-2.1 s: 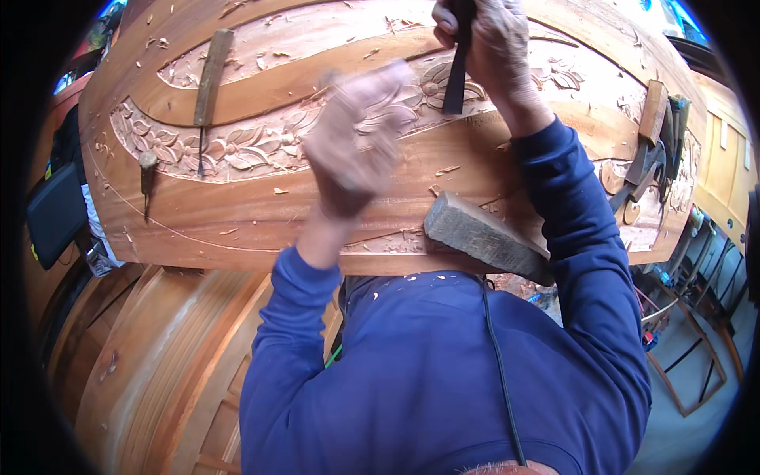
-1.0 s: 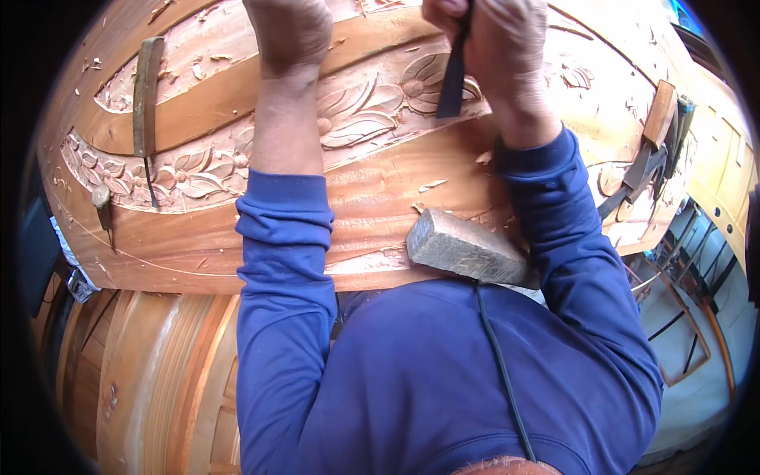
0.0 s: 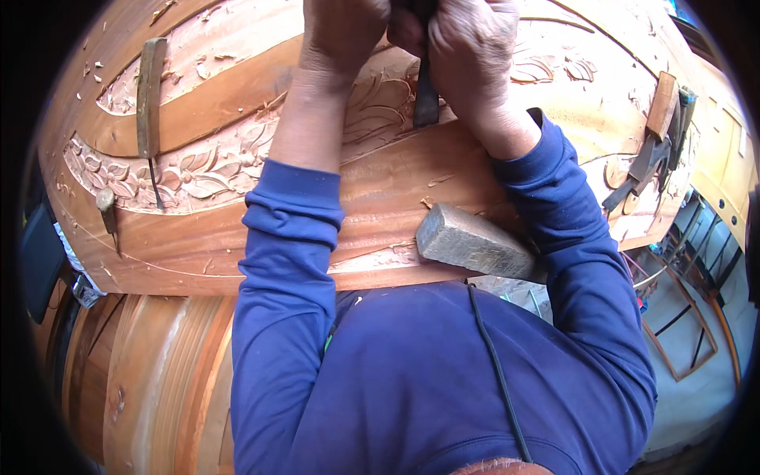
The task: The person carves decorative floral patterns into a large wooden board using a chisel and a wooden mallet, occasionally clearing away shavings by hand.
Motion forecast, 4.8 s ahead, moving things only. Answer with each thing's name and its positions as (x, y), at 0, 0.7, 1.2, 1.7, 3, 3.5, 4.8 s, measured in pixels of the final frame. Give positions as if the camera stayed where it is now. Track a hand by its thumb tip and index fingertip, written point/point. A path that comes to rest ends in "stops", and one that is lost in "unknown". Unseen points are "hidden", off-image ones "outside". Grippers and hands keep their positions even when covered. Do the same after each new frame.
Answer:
wide flat chisel with dark handle: (426, 59) (462, 40) (425, 65) (368, 66) (375, 71) (501, 40) (335, 295)
right hand: outside outside outside outside outside outside (389, 346)/(461, 299)

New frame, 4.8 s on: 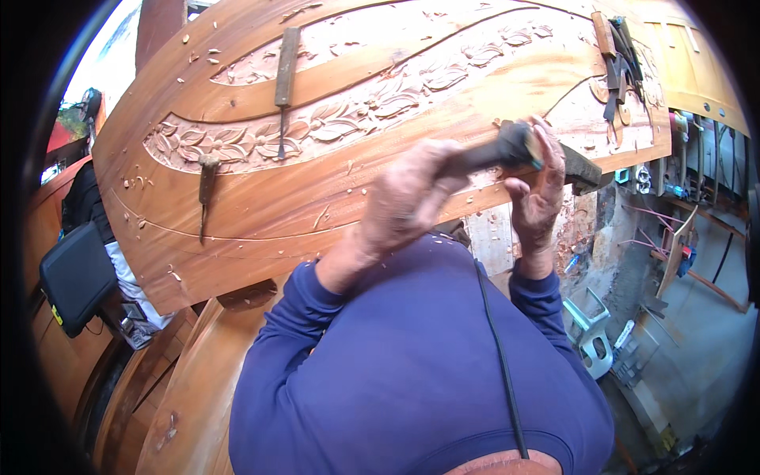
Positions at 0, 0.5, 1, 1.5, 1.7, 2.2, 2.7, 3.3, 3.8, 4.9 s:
wide flat chisel with dark handle: (463, 163) (215, 105) (229, 94) (224, 106) stops
narrow bent chisel with long wooden handle: (285, 83) (285, 83) (285, 83) (285, 83) (290, 67) (532, 107) (529, 39) (508, 49) (496, 53) (492, 59)
gray wooden block mallet: (570, 164) (541, 148) (567, 133) (569, 131) (576, 131) stops
left hand: (453, 176)/(453, 149) (218, 104)/(214, 102) (231, 92)/(222, 89) (256, 104)/(239, 92) (308, 77)/(284, 71) (492, 141)/(500, 108) (429, 61)/(425, 60) unknown
right hand: (514, 184)/(540, 130) (546, 165)/(553, 129) (567, 145)/(578, 119) (560, 147)/(584, 135) (521, 145)/(541, 124) (556, 96)/(535, 76) (570, 22)/(554, 18) (554, 17)/(534, 20) (543, 18)/(522, 19) (547, 16)/(527, 20)

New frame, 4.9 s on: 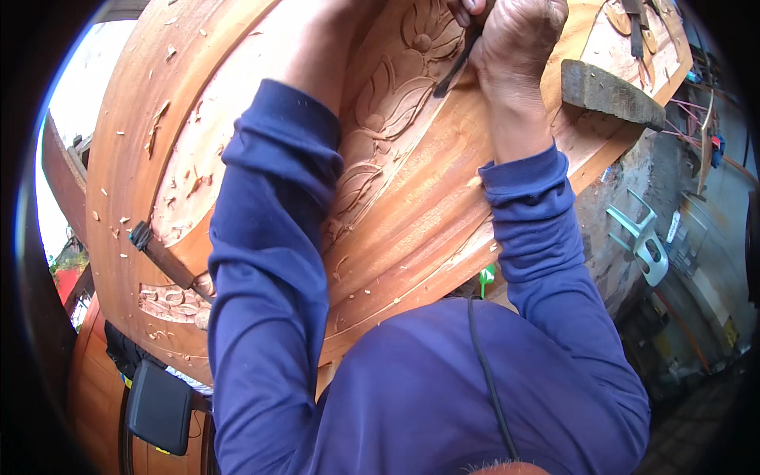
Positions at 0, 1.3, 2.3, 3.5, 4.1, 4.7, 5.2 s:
narrow bent chisel with long wooden handle: (470, 45) (457, 74) (444, 78) (452, 59) (440, 75) (442, 70) (375, 105)
right hand: outside outside outside outside outside outside outside/(305, 1)

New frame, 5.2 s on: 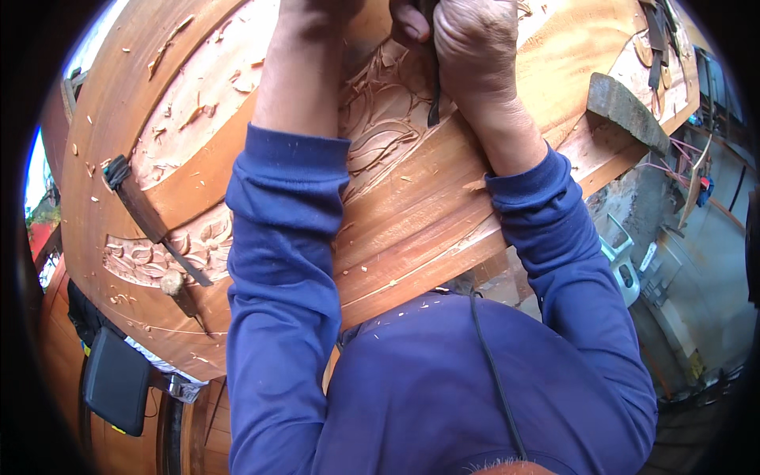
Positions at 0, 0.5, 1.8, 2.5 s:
narrow bent chisel with long wooden handle: (432, 59) (492, 46) (545, 79) (431, 69)
right hand: outside outside (618, 47)/(581, 37) outside

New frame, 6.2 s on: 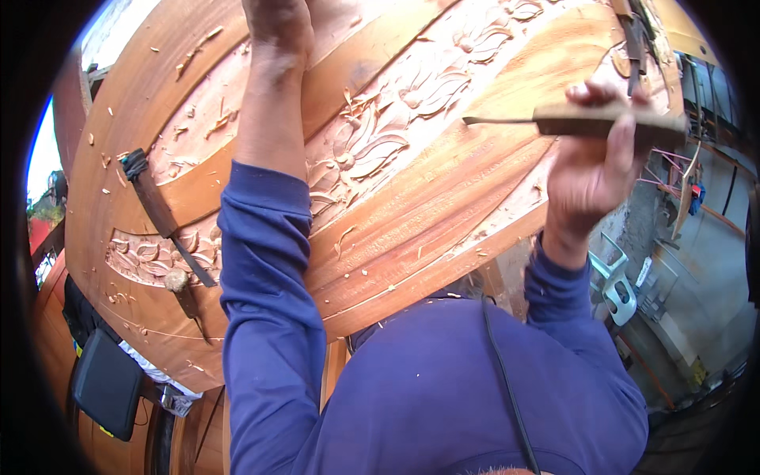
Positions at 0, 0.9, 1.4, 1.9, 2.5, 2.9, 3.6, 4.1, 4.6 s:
wide flat chisel with dark handle: (163, 220) (163, 220) (163, 220) (163, 220) (163, 220) (163, 220) (163, 220) (163, 220) (146, 203)
narrow bent chisel with long wooden handle: (578, 122) (512, 235) (551, 190) (531, 115) (522, 105) (539, 138) (141, 278) (156, 266) (154, 289)
left hand: outside (387, 206)/(387, 184) (461, 251)/(461, 223) (331, 254)/(288, 251) (244, 208)/(219, 203) (534, 170)/(513, 135) (153, 275)/(146, 279) (172, 273)/(151, 274) (163, 185)/(146, 190)
right hand: (626, 121)/(626, 87) (503, 259)/(518, 221) (534, 220)/(536, 207) (555, 151)/(533, 119) (562, 116)/(526, 88) (559, 136)/(525, 108) (582, 104)/(578, 64) (555, 152)/(557, 119) (501, 200)/(506, 152)

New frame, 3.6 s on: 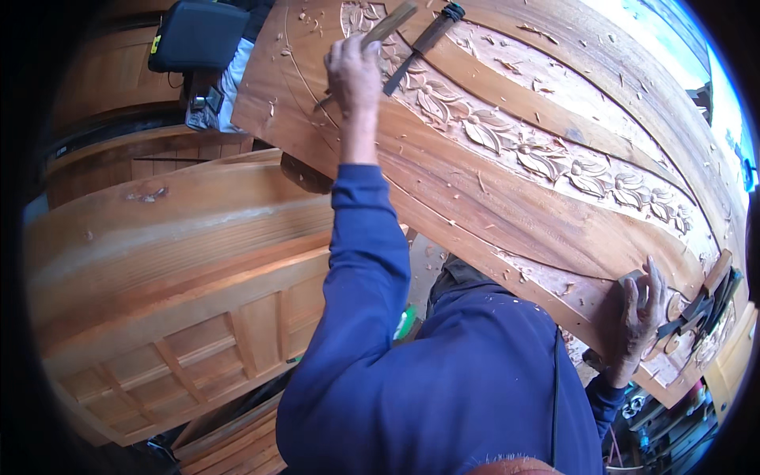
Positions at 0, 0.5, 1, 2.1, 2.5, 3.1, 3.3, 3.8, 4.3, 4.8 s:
wide flat chisel with dark handle: (423, 45) (423, 45) (428, 27) (506, 108) (495, 109) (510, 113) (499, 109) (486, 105) (500, 110) (505, 113)
narrow bent chisel with long wooden handle: (378, 36) (377, 47) (353, 49) stops
left hand: (382, 45)/(371, 40) (373, 61)/(364, 44) (445, 38)/(432, 25) (495, 26)/(541, 31) (523, 40)/(544, 29) (505, 28)/(528, 17) (513, 33)/(539, 20) (500, 18)/(521, 9) (516, 32)/(540, 24) (506, 22)/(531, 16)
right hand: (633, 282)/(653, 259) (597, 279)/(617, 260) (558, 250)/(587, 229) (575, 58)/(528, 68) (556, 47)/(522, 49) (571, 54)/(542, 43) (562, 52)/(529, 47) (542, 44)/(507, 50) (558, 45)/(525, 37) (556, 48)/(530, 40)

